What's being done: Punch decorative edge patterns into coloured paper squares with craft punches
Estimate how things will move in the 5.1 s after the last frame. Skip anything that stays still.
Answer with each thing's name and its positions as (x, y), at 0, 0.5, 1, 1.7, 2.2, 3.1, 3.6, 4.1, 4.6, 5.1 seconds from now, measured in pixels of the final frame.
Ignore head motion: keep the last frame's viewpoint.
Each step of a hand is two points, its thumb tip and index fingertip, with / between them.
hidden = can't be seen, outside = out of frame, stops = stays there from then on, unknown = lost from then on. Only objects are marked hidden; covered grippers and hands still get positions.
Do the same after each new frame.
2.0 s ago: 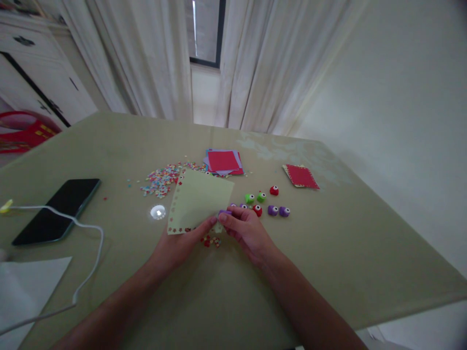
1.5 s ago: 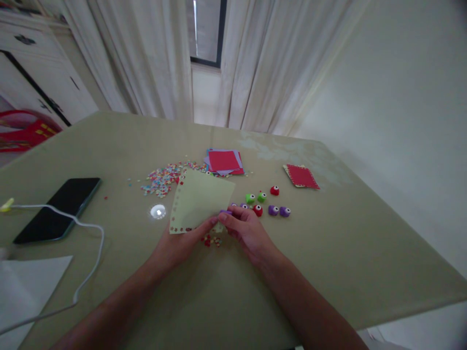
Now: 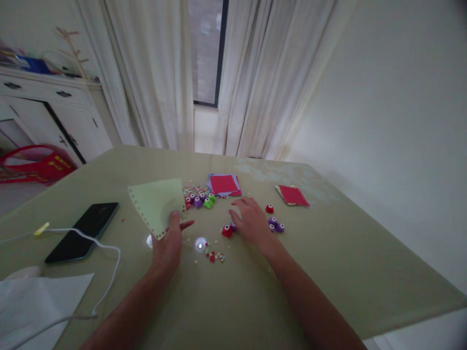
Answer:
pale green paper square: (158, 203) (176, 200) (203, 208) (206, 211) (206, 212) (206, 213) (207, 214) (213, 216) stops
green craft punch: (208, 203) (209, 220) (234, 224) (235, 223) (234, 224) (229, 226) (228, 227) (230, 230) (230, 230) hidden
left hand: (182, 207)/(183, 205) (194, 211)/(197, 214) (217, 225)/(215, 229) (220, 227)/(219, 232) (220, 228)/(220, 238) (220, 230)/(222, 230) (221, 231)/(221, 227) (223, 232)/(222, 235) (223, 233)/(224, 231) (223, 231)/(225, 225)
right hand: (234, 208)/(233, 203) (213, 220)/(206, 215) (226, 233)/(234, 222) (227, 231)/(236, 223) (227, 233)/(236, 224) (227, 236)/(229, 223) (224, 237)/(233, 227) (224, 233)/(228, 239) (227, 228)/(230, 241) (225, 229)/(228, 242)

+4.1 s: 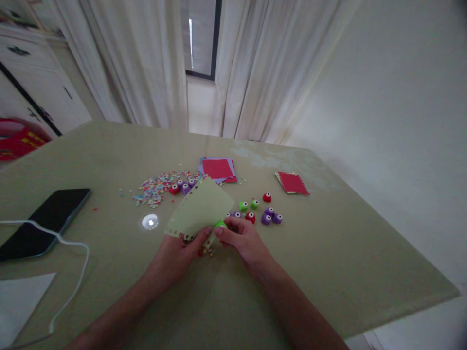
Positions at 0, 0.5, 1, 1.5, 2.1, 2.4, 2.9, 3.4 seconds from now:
pale green paper square: (201, 207) (203, 207) (203, 207) (202, 209) (197, 206) (184, 201) (171, 194) (161, 184)
green craft punch: (220, 226) (220, 226) hidden hidden (220, 224) (241, 208) (279, 209) (281, 209)
left hand: (212, 226)/(212, 229) (212, 227)/(215, 224) (212, 225)/(216, 217) (212, 226)/(214, 219) (209, 223)/(210, 214) (199, 215)/(196, 209) (182, 207)/(185, 219) (172, 199)/(172, 196)
right hand: (213, 229)/(218, 233) (216, 222)/(221, 234) (214, 223)/(218, 236) (214, 223)/(221, 236) (211, 228)/(217, 234) (235, 209)/(241, 205) (280, 199)/(281, 204) (205, 192)/(200, 183)

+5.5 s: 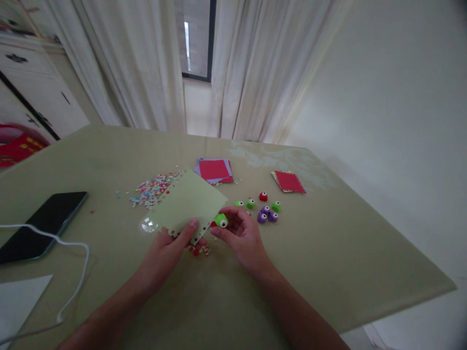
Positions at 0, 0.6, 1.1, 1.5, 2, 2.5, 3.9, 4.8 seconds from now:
pale green paper square: (190, 204) (193, 207) (196, 210) (199, 210) (199, 210) (199, 210) (168, 194) (147, 192)
green craft punch: (221, 221) (216, 224) (216, 227) (216, 226) (216, 225) (216, 225) (222, 196) (238, 202)
purple craft punch: (182, 190) (182, 190) (182, 190) (182, 190) (182, 190) (182, 190) hidden (178, 202)
left hand: (200, 219)/(196, 225) (207, 228)/(209, 232) (208, 231)/(207, 241) (209, 230)/(210, 230) (209, 232)/(209, 236) (210, 232)/(203, 242) (188, 213)/(187, 227) (169, 205)/(174, 218)
right hand: (210, 230)/(221, 214) (208, 234)/(219, 228) (212, 226)/(221, 238) (211, 227)/(217, 234) (212, 226)/(221, 237) (211, 226)/(222, 237) (219, 201)/(217, 198) (184, 207)/(181, 198)

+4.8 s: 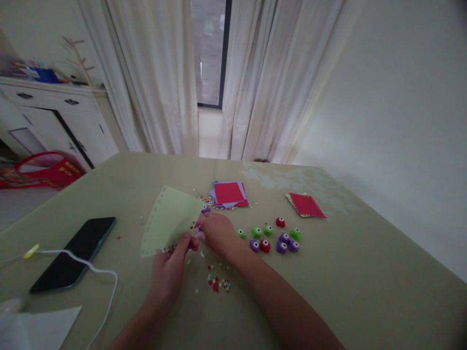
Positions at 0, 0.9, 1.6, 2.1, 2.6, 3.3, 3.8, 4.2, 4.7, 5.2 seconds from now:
pale green paper square: (170, 220) (202, 229) (203, 242) (209, 240) (212, 240) (212, 238) (212, 236) (195, 225) (151, 218) (166, 211)
purple craft punch: (198, 230) (240, 245) (240, 252) (237, 252) (236, 253) (236, 254) (236, 255) (233, 272) (234, 270) (235, 268)
purple craft punch: (206, 209) (206, 209) (206, 209) (206, 209) (206, 209) (206, 209) (206, 209) (206, 209) (206, 209) (217, 233)
left hand: (190, 233)/(194, 247) (220, 251)/(220, 269) (226, 262)/(225, 275) (227, 261)/(224, 285) (225, 260)/(227, 268) unknown
right hand: (201, 233)/(198, 224) (237, 249)/(241, 237) (227, 265)/(247, 254) (226, 264)/(251, 249) (230, 254)/(234, 259) (230, 253)/(232, 262) (229, 256)/(232, 260) (230, 273)/(227, 268) (210, 237)/(207, 225) (220, 234)/(215, 229)

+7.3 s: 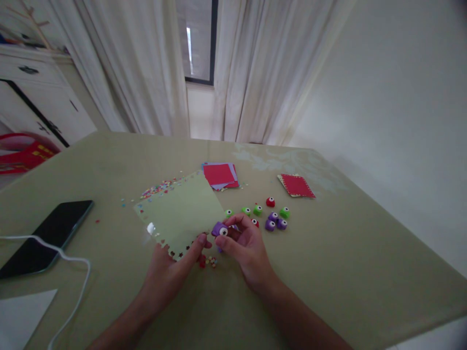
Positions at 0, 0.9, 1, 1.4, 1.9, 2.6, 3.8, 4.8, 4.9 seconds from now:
pale green paper square: (182, 212) (182, 214) (184, 214) (191, 215) (196, 214) (199, 216) (176, 205) (124, 187) (124, 188)
purple craft punch: (220, 230) (219, 229) (219, 229) (220, 234) (220, 236) (221, 237) (218, 236) (210, 261) (210, 261)
left hand: (205, 236)/(205, 246) (203, 238)/(205, 246) (204, 238)/(205, 245) (207, 238)/(210, 236) (209, 240)/(212, 239) (211, 239)/(216, 237) (198, 227)/(198, 237) (151, 199)/(163, 198) (151, 199)/(162, 199)
right hand: (216, 238)/(228, 228) (223, 229)/(225, 219) (223, 229)/(226, 219) (218, 234)/(217, 230) (216, 235)/(216, 232) (216, 233)/(218, 234) (211, 239)/(214, 231) (183, 205)/(172, 199) (181, 202)/(172, 198)

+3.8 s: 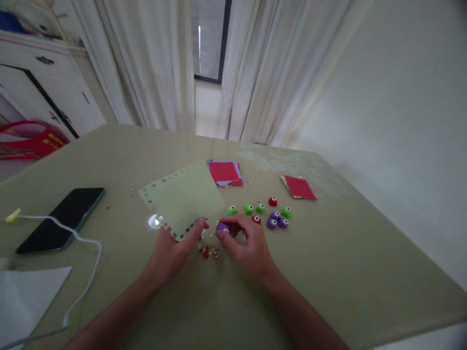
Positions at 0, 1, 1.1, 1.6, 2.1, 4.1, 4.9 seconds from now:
pale green paper square: (184, 197) (137, 177) (136, 178) (170, 184) (200, 191) (195, 202) (193, 202)
purple craft punch: (223, 229) (214, 252) stops
red craft punch: hidden (178, 191) (177, 190) (208, 215) (220, 238) (218, 232) (221, 228)
left hand: (204, 219)/(204, 229) (161, 190)/(171, 191) (161, 190)/(170, 191) (181, 198)/(182, 196) (198, 213)/(190, 217) (209, 223)/(203, 218) (208, 222)/(203, 223)
right hand: (216, 232)/(219, 225) (189, 199)/(179, 193) (186, 196)/(178, 192) (212, 215)/(207, 212) (199, 255)/(211, 234) (212, 238)/(221, 226) (219, 228)/(220, 224)

